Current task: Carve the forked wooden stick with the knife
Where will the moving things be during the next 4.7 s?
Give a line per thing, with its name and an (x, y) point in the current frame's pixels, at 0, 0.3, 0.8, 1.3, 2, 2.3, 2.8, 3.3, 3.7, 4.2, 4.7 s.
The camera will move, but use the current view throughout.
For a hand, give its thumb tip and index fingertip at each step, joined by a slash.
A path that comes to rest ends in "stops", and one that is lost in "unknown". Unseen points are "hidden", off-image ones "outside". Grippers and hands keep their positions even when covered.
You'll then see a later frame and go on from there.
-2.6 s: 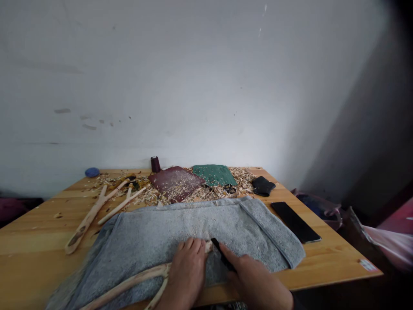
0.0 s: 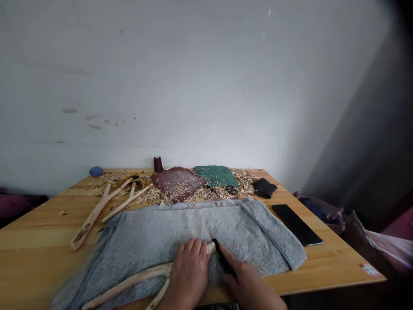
black utility knife: (225, 263) (227, 266) (230, 267) (229, 265) (221, 258) (223, 258) (225, 263) (221, 257) (212, 247) (226, 263) (224, 264)
right hand: (229, 279)/(220, 244) (232, 291)/(225, 247) (236, 288)/(231, 257) (238, 290)/(227, 256) (239, 288)/(221, 253) (237, 284)/(223, 251) (236, 290)/(223, 254) (237, 275)/(218, 247) (230, 268)/(216, 244) (238, 289)/(224, 254) (237, 292)/(222, 254)

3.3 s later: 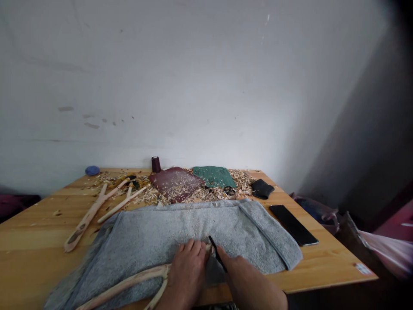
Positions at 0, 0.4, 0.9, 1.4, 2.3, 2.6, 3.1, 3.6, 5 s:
black utility knife: (219, 257) (210, 247) (224, 263) (222, 264) (220, 259) (225, 264) (223, 262) (212, 247) (220, 261)
right hand: (234, 274)/(216, 247) (228, 268)/(214, 244) (236, 289)/(221, 254) (235, 292)/(220, 255) (231, 279)/(219, 246) (235, 290)/(223, 253) (236, 289)/(222, 252) (227, 265)/(214, 240) (238, 290)/(219, 256)

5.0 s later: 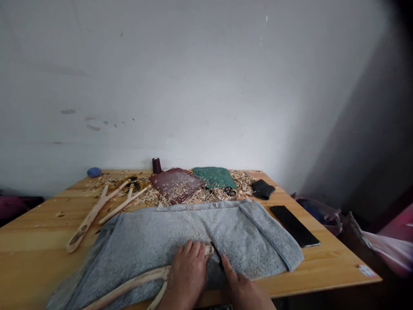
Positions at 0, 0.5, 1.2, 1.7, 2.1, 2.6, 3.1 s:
black utility knife: (221, 262) (211, 252) (214, 254) (214, 251) (225, 262) (223, 265) (218, 257)
right hand: (239, 292)/(220, 257) (227, 269)/(213, 247) (232, 282)/(217, 253) (231, 273)/(218, 247) (236, 290)/(225, 253) (237, 294)/(223, 254) (233, 277)/(217, 249)

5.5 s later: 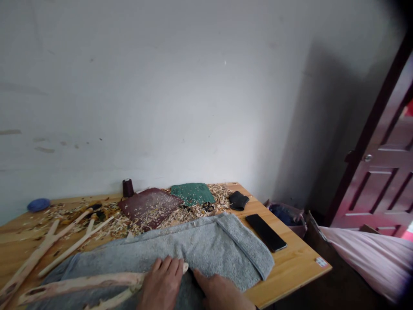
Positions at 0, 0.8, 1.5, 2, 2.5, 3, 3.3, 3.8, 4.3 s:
thick forked wooden stick: (126, 280) (115, 309) (117, 307) (119, 305) (118, 309) outside stops
black utility knife: (196, 280) (201, 285) (199, 287) (189, 275) (194, 283) (204, 292) (202, 294) (198, 291) (186, 273)
left hand: (166, 277)/(181, 265) (171, 284)/(173, 278) (174, 281)/(175, 278) (170, 282)/(177, 278) (174, 283)/(178, 276) (175, 287)/(178, 275) (175, 288)/(178, 277) (176, 288)/(178, 279) (172, 289)/(178, 277)
right hand: (210, 297)/(191, 273) outside/(199, 272) outside/(198, 277) (209, 289)/(191, 270) (208, 309)/(193, 278) outside/(202, 277) outside/(199, 282) outside/(198, 278) (202, 287)/(190, 270)

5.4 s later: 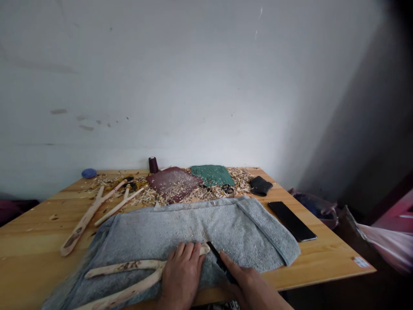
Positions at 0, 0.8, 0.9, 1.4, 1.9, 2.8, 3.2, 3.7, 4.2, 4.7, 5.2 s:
black utility knife: (222, 263) (206, 245) (204, 243) (211, 250) (224, 263) (217, 260) (217, 260) (211, 251) (223, 266) (215, 259) (207, 248)
left hand: (198, 253)/(200, 245) (197, 252)/(201, 253) (195, 253)/(201, 254) (199, 256)/(202, 252) (200, 258)/(201, 248) (199, 254)/(201, 255) (199, 255)/(201, 254) (201, 257)/(201, 257) (202, 257)/(202, 255) (201, 256)/(201, 258) (201, 255)/(201, 260)
right hand: (235, 291)/(219, 253) (227, 263)/(211, 243) (222, 261)/(209, 242) (235, 272)/(215, 249) (241, 290)/(224, 252) (242, 287)/(219, 260) (248, 287)/(220, 261) (232, 274)/(213, 252) (237, 288)/(221, 261) (240, 286)/(216, 258) (226, 270)/(210, 251)

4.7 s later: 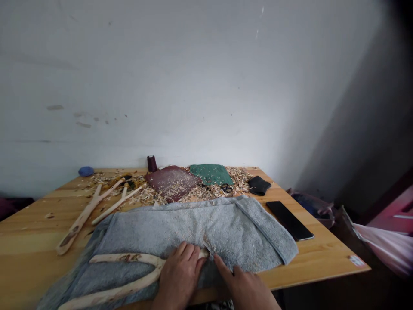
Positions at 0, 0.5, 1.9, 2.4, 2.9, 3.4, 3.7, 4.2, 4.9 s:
black utility knife: (214, 257) (206, 247) (222, 267) (223, 266) (222, 268) (211, 250) (209, 246) (208, 248) (211, 250)
right hand: (238, 284)/(215, 256) (224, 269)/(209, 250) (233, 293)/(219, 262) (234, 292)/(220, 259) (234, 290)/(218, 259) (231, 272)/(214, 249) (229, 273)/(213, 245) (230, 273)/(214, 251) (232, 281)/(214, 254)

